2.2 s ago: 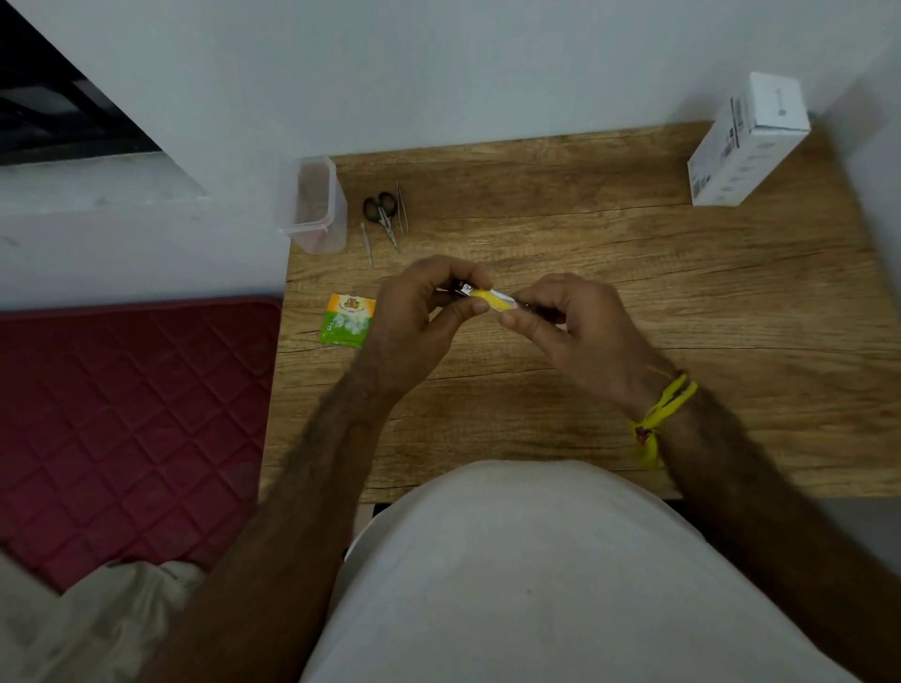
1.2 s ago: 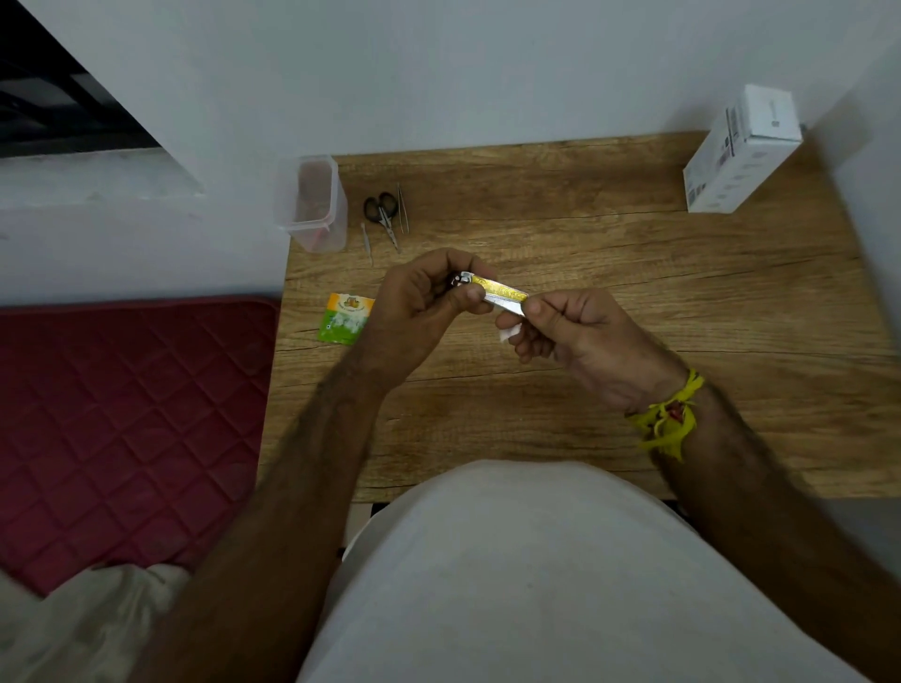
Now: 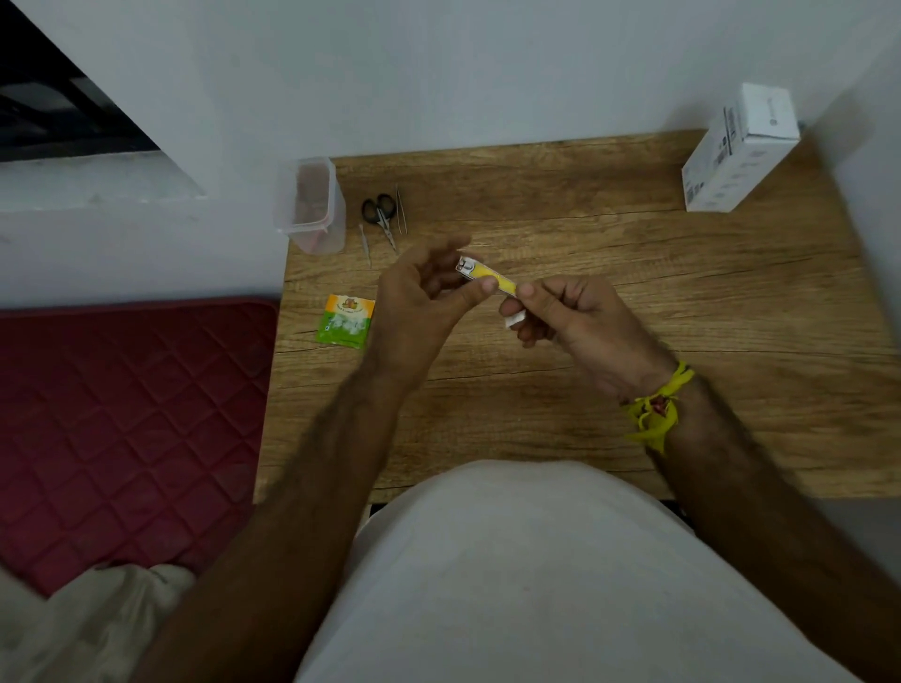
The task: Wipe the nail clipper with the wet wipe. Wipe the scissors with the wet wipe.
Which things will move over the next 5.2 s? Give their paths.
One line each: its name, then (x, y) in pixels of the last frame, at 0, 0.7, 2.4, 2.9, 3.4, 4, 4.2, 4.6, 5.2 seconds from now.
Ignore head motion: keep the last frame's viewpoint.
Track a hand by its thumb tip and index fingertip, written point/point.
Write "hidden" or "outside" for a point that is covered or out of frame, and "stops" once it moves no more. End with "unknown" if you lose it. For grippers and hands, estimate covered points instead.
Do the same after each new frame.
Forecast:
yellow and silver nail clipper: (489, 277) (372, 276) (306, 214) stops
small white wet wipe: (514, 320) (434, 278) (433, 251) (435, 247) (460, 240) (465, 260) (473, 281) (529, 267) (506, 258)
small black-handled scissors: (383, 220) (383, 220) (383, 220) (383, 220) (385, 226) (451, 300) (461, 299) (450, 293) (481, 313)
left hand: (489, 288)/(474, 249) (374, 285)/(369, 282) unknown
right hand: (520, 290)/(504, 312) (433, 281)/(436, 266) (438, 247)/(437, 249) (438, 244)/(438, 247) (462, 242)/(461, 244) (474, 253)/(472, 256) (481, 278)/(477, 280) (536, 261)/(529, 266) (508, 260)/(510, 261)

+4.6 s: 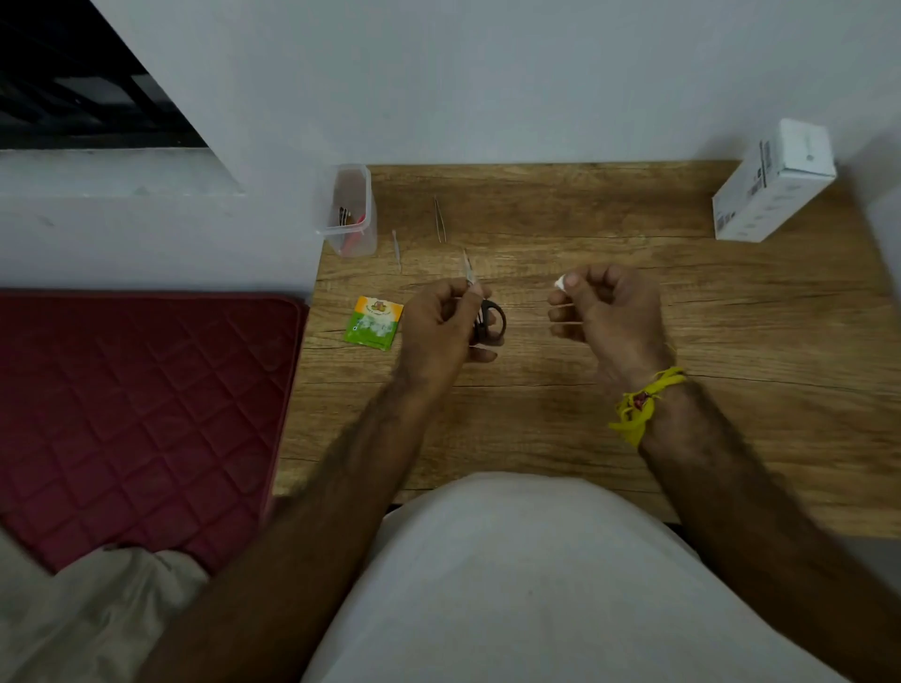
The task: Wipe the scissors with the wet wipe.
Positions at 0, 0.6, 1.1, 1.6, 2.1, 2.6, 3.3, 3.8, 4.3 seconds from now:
small white wet wipe: (562, 283) (540, 273) (512, 271) (526, 267) (539, 267) (537, 277) (511, 291) stops
small black-handled scissors: (479, 303) (507, 326) (517, 330) (514, 328) (519, 332) (512, 328) (506, 327) stops
left hand: (475, 291)/(485, 299) (520, 337)/(503, 326) (529, 340)/(517, 328) (526, 340)/(509, 328) (536, 346)/(515, 333) (534, 351)/(507, 331) (526, 352)/(520, 314) (529, 353)/(522, 311) (525, 346)/(519, 311)
right hand: (569, 278)/(561, 282) (542, 275)/(544, 276) (528, 275)/(524, 274) (546, 272)/(539, 267) (553, 275)/(553, 268) (549, 283)/(547, 277) (528, 296)/(523, 288) (525, 306)/(520, 291) (523, 299)/(516, 296)

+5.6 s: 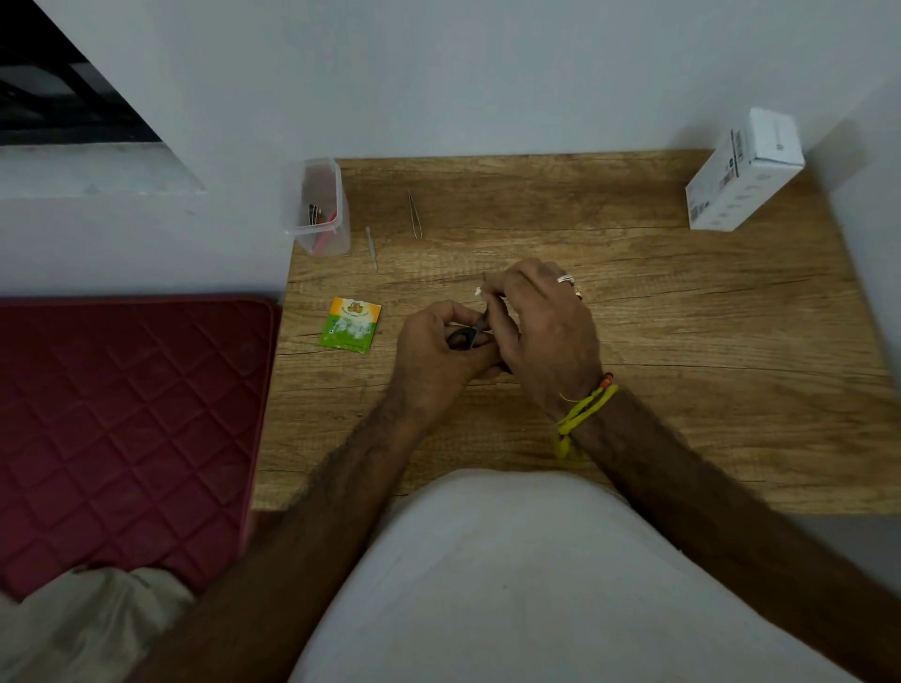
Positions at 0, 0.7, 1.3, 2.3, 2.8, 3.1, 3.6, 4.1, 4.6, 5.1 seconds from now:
small white wet wipe: (479, 292) (483, 292) (481, 295) (481, 298) (484, 299) (488, 295) (469, 310) (488, 300) (479, 300) (471, 307)
small black-handled scissors: (477, 328) (479, 315) (483, 293) (489, 290) (492, 288) (495, 284) (474, 286) (480, 277) (478, 278) (471, 279)
left hand: (507, 352)/(488, 332) (502, 339)/(491, 319) (477, 325)/(495, 306) (483, 320)/(493, 307) (484, 319)/(494, 306) (490, 320)/(498, 302) (472, 288)/(484, 299) (479, 284)/(474, 288) (477, 283)/(472, 293) (470, 283)/(466, 291)
right hand: (492, 288)/(493, 288) (498, 295)/(492, 290) (497, 293)/(494, 289) (496, 299)/(492, 294) (499, 303)/(495, 296) (500, 302)/(496, 295) (487, 305)/(477, 299) (503, 302)/(505, 295) (494, 305)/(494, 299) (487, 312)/(488, 312)

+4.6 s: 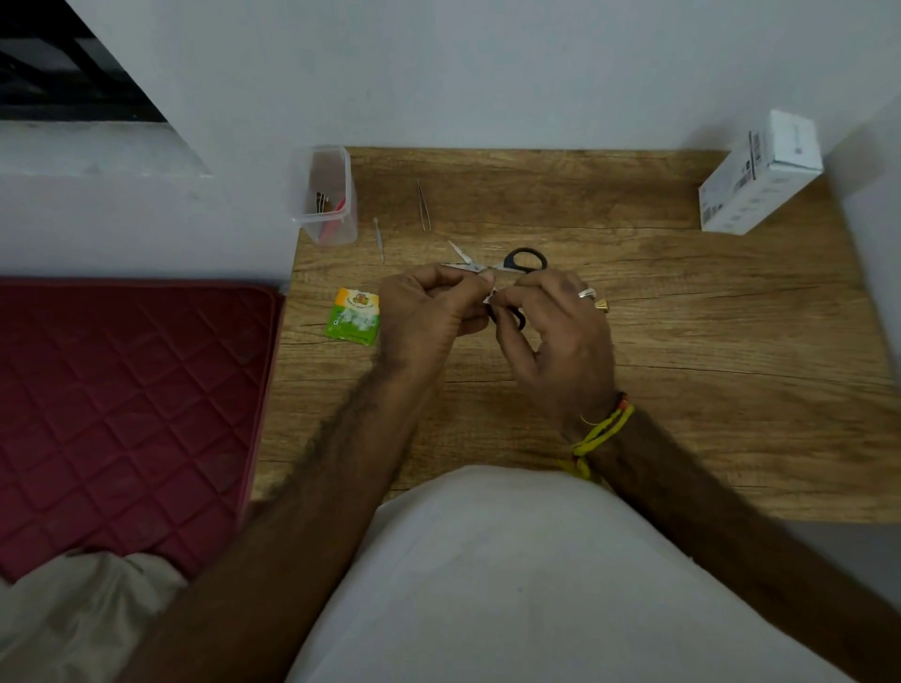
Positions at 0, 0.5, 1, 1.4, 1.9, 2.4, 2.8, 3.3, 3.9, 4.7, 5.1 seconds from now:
small white wet wipe: (490, 296) (482, 303) (485, 313) (489, 309) (498, 306) (510, 284) (487, 293) (488, 299) (483, 312) (488, 321) (490, 325)
small black-handled scissors: (490, 273) (483, 275) (473, 267) (468, 260) (477, 265) (495, 266) (486, 271) (484, 268) (481, 267) (485, 285) (484, 281)
left hand: (489, 279)/(483, 289) (481, 278)/(478, 287) (474, 271)/(471, 276) (469, 266)/(466, 271) (477, 270)/(473, 272) (489, 271)/(488, 276) (482, 279)/(479, 286) (482, 275)/(479, 283) (478, 273)/(474, 278) (487, 289)/(484, 297) (481, 283)/(480, 289)
right hand: (505, 302)/(505, 295) (498, 309)/(499, 308) (500, 314)/(501, 313) (506, 310)/(507, 307) (516, 306)/(510, 301) (526, 288)/(527, 274) (502, 292)/(500, 280) (504, 301)/(503, 295) (495, 316)/(495, 311) (512, 321)/(491, 321) (502, 321)/(496, 319)

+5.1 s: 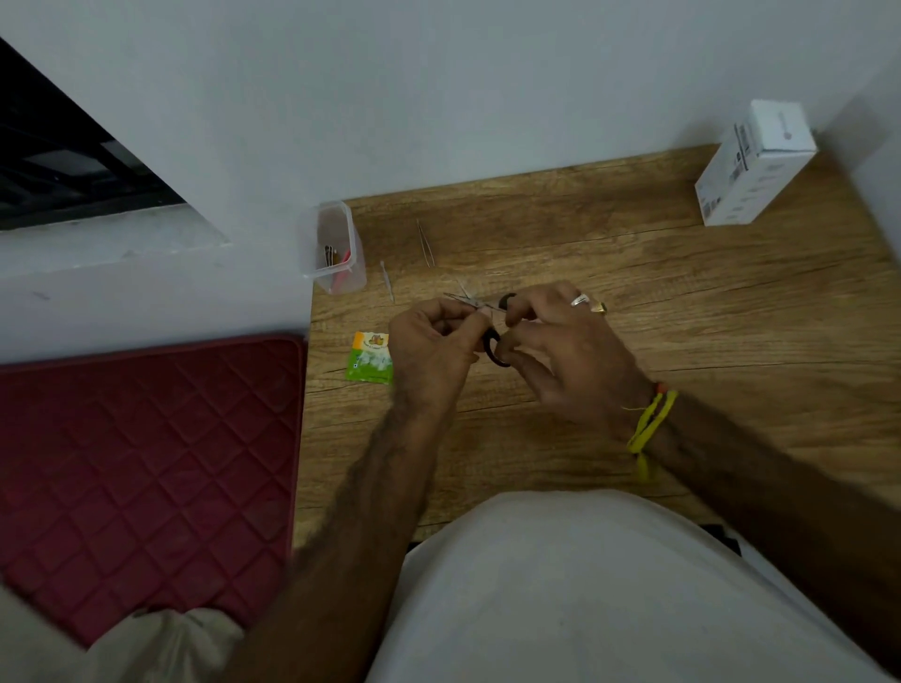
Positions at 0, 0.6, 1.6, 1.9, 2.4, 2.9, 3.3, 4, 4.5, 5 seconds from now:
small white wet wipe: (498, 352) (529, 313) (512, 302) (514, 311) (505, 331) (506, 337) (512, 338) (508, 344) (502, 350) (505, 354)
small black-handled scissors: (486, 311) (493, 320) (520, 334) (517, 337) (504, 322) (503, 327) (502, 324) (492, 324) (484, 322) (484, 318)
left hand: (483, 313)/(483, 320) (492, 321)/(492, 321) (503, 332)/(518, 323) (500, 337)/(515, 327) (491, 326)/(503, 321) (487, 326)/(500, 318) (485, 320)/(500, 318) (498, 319)/(499, 332) (495, 321)/(486, 330) (493, 316)/(486, 324)
right hand: (509, 347)/(503, 346) (540, 313)/(538, 308) (530, 303)/(526, 302) (531, 312)/(525, 308) (521, 335)/(519, 333) (523, 337)/(517, 336) (529, 336)/(523, 336) (524, 349)/(521, 342) stops

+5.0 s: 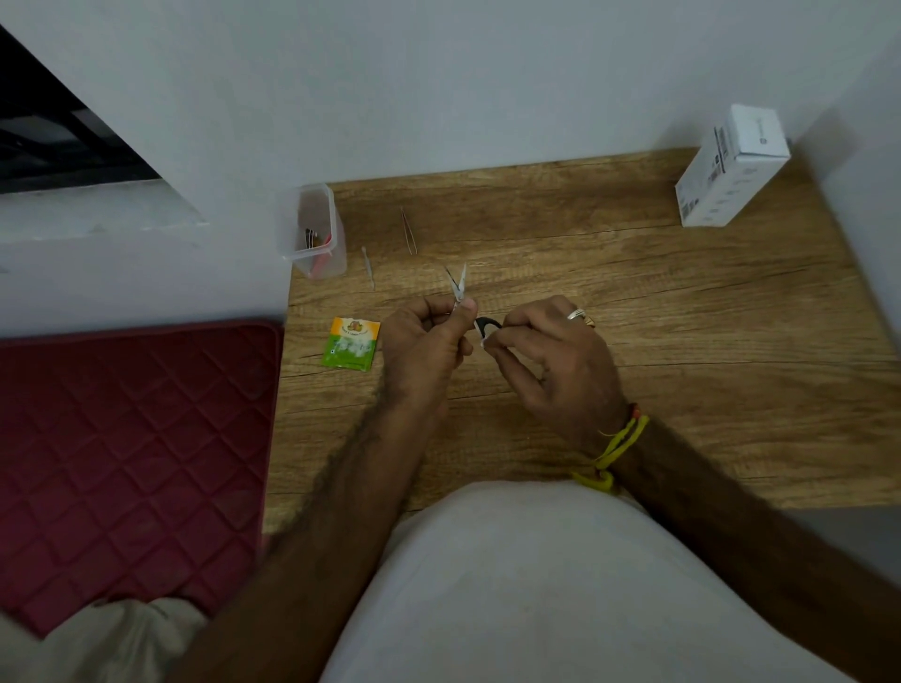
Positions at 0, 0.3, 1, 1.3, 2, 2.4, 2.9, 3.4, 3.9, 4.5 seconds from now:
small white wet wipe: (483, 342) (491, 344) (495, 334) hidden hidden hidden (497, 316) stops
small black-handled scissors: (463, 306) (464, 300) (466, 288) (474, 292) (485, 313) (487, 305) (469, 293) (467, 293) (474, 306) (470, 308)
left hand: (472, 303)/(466, 311) (471, 296)/(465, 306) (472, 287)/(467, 295) (476, 287)/(473, 296) (490, 309)/(483, 318) (493, 303)/(485, 311) (478, 285)/(472, 294) (475, 295)/(475, 305) (476, 302)/(478, 308) (476, 309)/(474, 312)
right hand: (500, 342)/(499, 336) (503, 344)/(504, 340) (518, 333)/(510, 327) (521, 332)/(505, 330) (522, 347)/(506, 349) (522, 340)/(507, 341) (507, 309)/(503, 315) (501, 311)/(501, 301) (512, 316)/(504, 317) (508, 320)/(499, 320)

